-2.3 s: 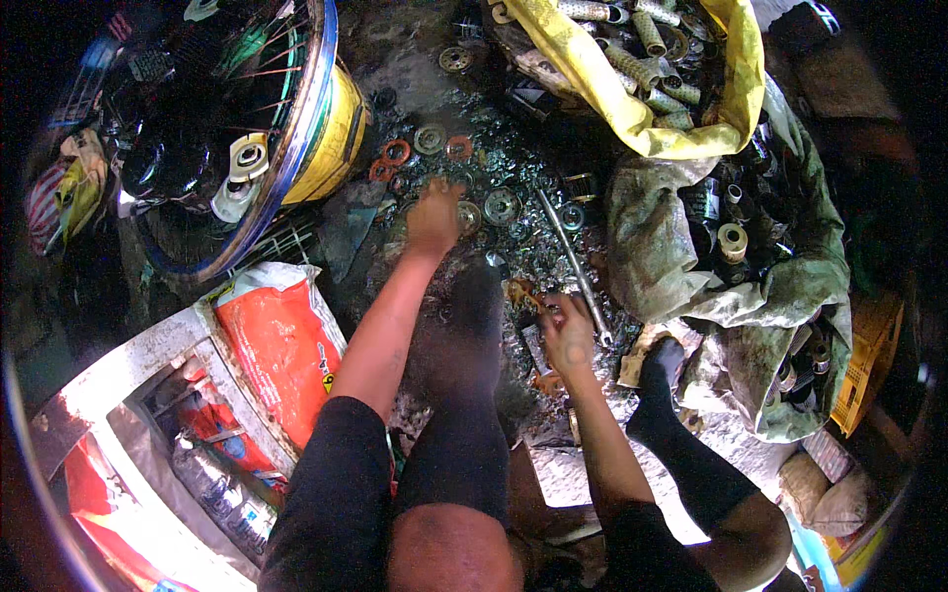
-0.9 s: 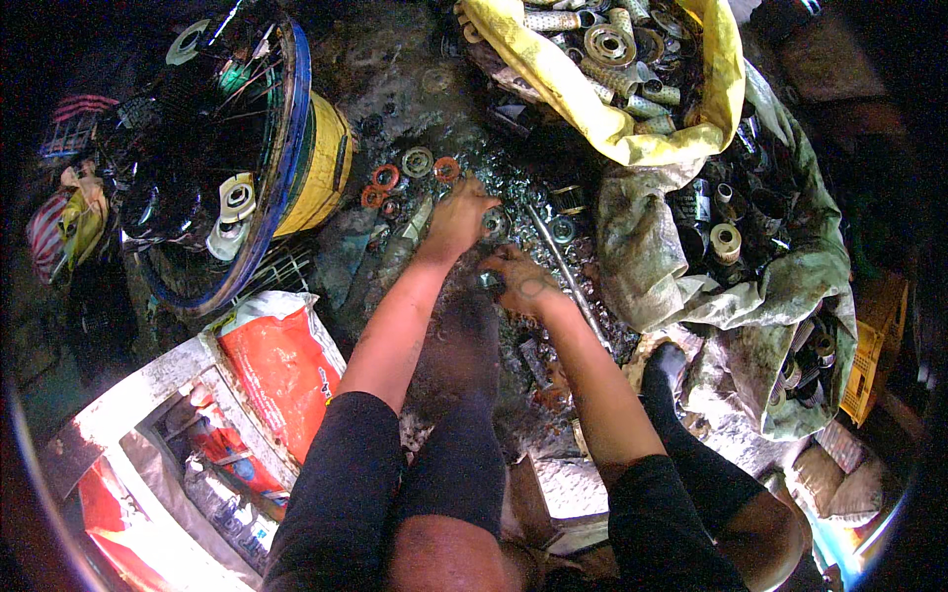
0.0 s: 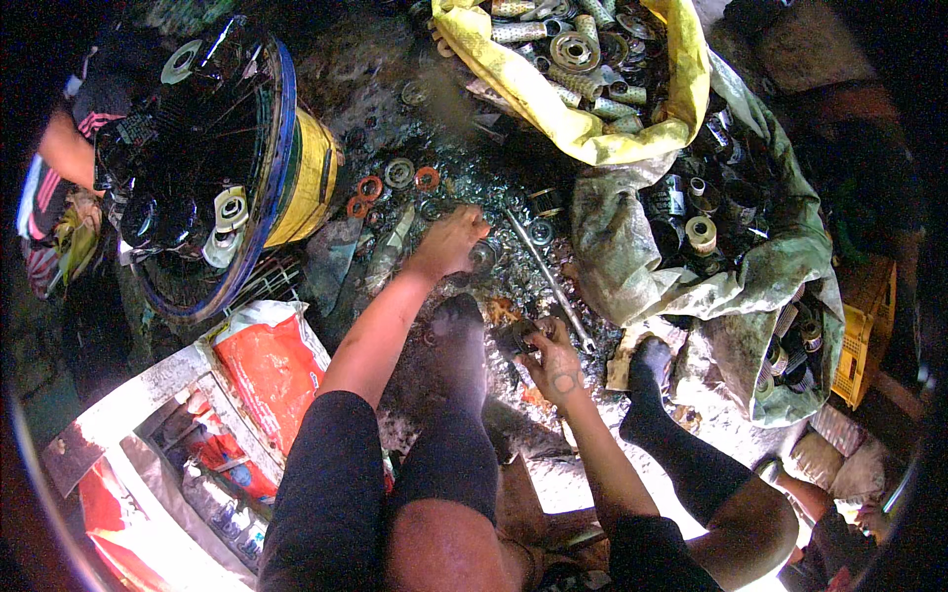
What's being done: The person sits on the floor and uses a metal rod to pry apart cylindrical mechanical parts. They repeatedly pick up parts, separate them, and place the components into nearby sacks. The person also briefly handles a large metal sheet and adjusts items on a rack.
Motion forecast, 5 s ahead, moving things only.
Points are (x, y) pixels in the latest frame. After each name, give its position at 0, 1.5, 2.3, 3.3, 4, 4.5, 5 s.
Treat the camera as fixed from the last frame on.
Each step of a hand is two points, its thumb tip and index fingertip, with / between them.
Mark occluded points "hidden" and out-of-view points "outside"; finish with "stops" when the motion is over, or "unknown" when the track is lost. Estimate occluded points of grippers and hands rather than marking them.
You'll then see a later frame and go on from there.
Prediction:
black oil filter canister: (518, 339) (673, 534) (711, 551) (707, 547) (699, 508) (721, 503) (672, 478)
brown pleated filter element: hidden hidden (709, 550) (703, 547) (703, 560) (643, 477) (752, 409)
left hand: (469, 263)/(489, 232) (604, 568)/(647, 549) (676, 579)/(694, 567) (671, 569)/(695, 560) (676, 574)/(694, 566) (626, 488)/(633, 462) (748, 416)/(745, 397)
right hand: (516, 355)/(525, 332) (649, 543)/(652, 544) (674, 562)/(736, 525) (673, 561)/(730, 523) (669, 524)/(726, 491) (692, 524)/(753, 484) (650, 508)/(689, 457)

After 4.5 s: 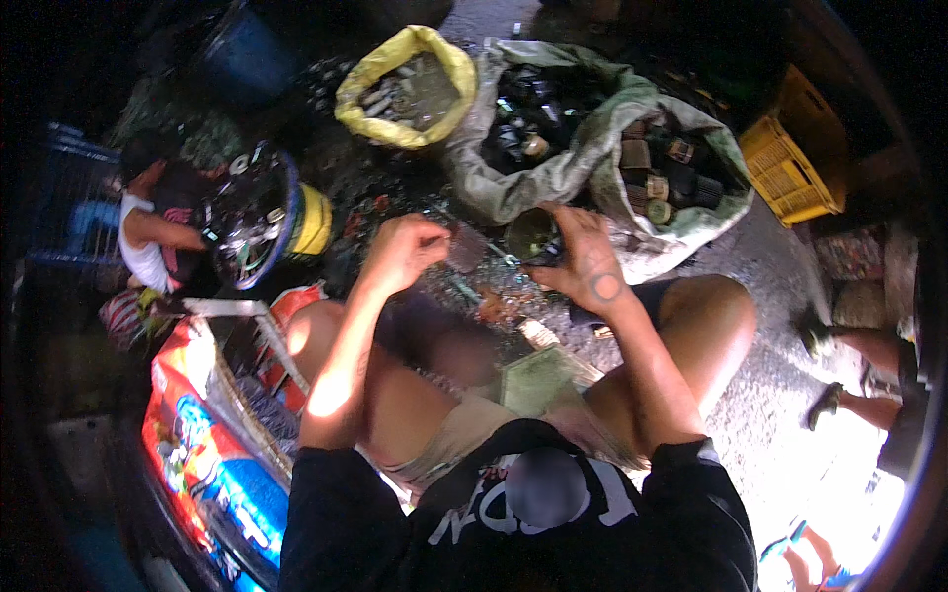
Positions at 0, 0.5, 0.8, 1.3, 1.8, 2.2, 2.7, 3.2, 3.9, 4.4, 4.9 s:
black oil filter canister: (533, 237) (535, 271) (559, 237) (561, 245) (539, 238) hidden hidden hidden hidden hidden hidden
brown pleated filter element: (465, 247) (546, 185) (629, 66) hidden hidden hidden hidden hidden hidden hidden hidden
black oil filter with metal top: hidden hidden hidden hidden hidden hidden (203, 249) (203, 249) (225, 230) (284, 197) (403, 225)
left hand: (443, 248)/(444, 235) (537, 187)/(529, 180) (648, 61)/(638, 48) (397, 192)/(394, 180) (400, 229)/(395, 204) (308, 245)/(304, 215) (296, 263)/(293, 259) (264, 220)/(260, 243) (276, 228)/(245, 227) (343, 220)/(316, 198) (422, 253)/(417, 223)
right hand: (538, 274)/(546, 208) (540, 309)/(539, 250) (561, 266)/(572, 209) (555, 279)/(555, 219) (526, 263)/(540, 212) (533, 303)/(534, 255) (479, 306)/(473, 262) (466, 318)/(464, 273) (434, 323)/(429, 275) (467, 315)/(469, 270) (493, 320)/(499, 279)

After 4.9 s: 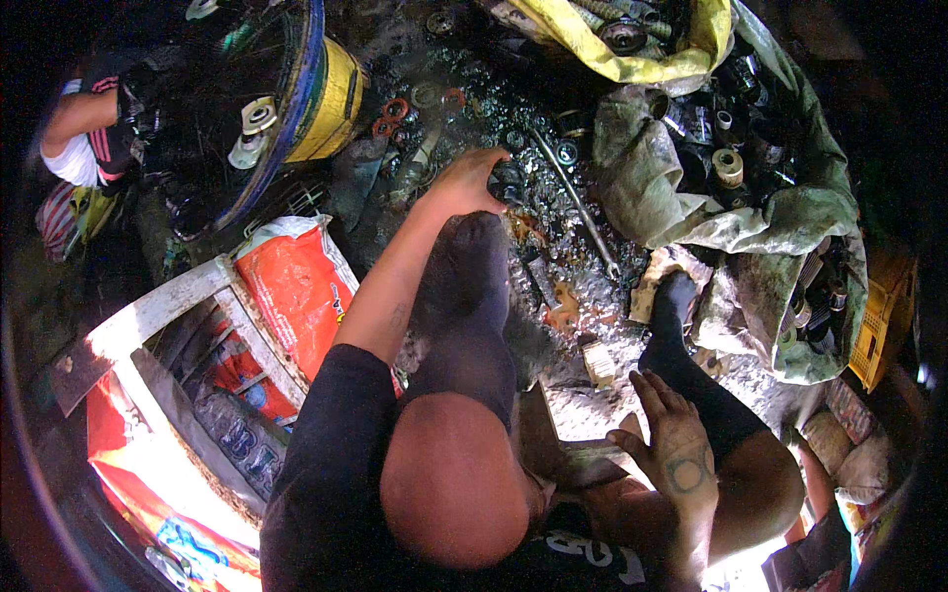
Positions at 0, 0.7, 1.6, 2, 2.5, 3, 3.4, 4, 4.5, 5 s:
black oil filter with metal top: (507, 182) (491, 208) (500, 192) (502, 197) (504, 201) (504, 201) (504, 201) (504, 201) (504, 202) (496, 199)
large knife: (416, 163) (416, 163) (416, 163) (416, 163) (416, 163) (416, 163) (416, 163) (419, 151) (394, 156) (420, 195)
left hand: (500, 209)/(505, 157) (500, 210)/(496, 194) (498, 202)/(504, 187) (495, 204)/(499, 187) (481, 192)/(481, 179) (465, 176)/(472, 164) (444, 174)/(442, 155) (430, 182)/(407, 154) (417, 181)/(400, 171) (437, 222)/(444, 204)
right hand: (618, 437)/(642, 376) (606, 429)/(634, 370) (604, 427)/(627, 372) (602, 418)/(627, 366) (610, 411)/(629, 359) (606, 413)/(627, 361) (605, 414)/(629, 361) (624, 333)/(626, 326) (513, 201)/(508, 192) (494, 190)/(487, 185)

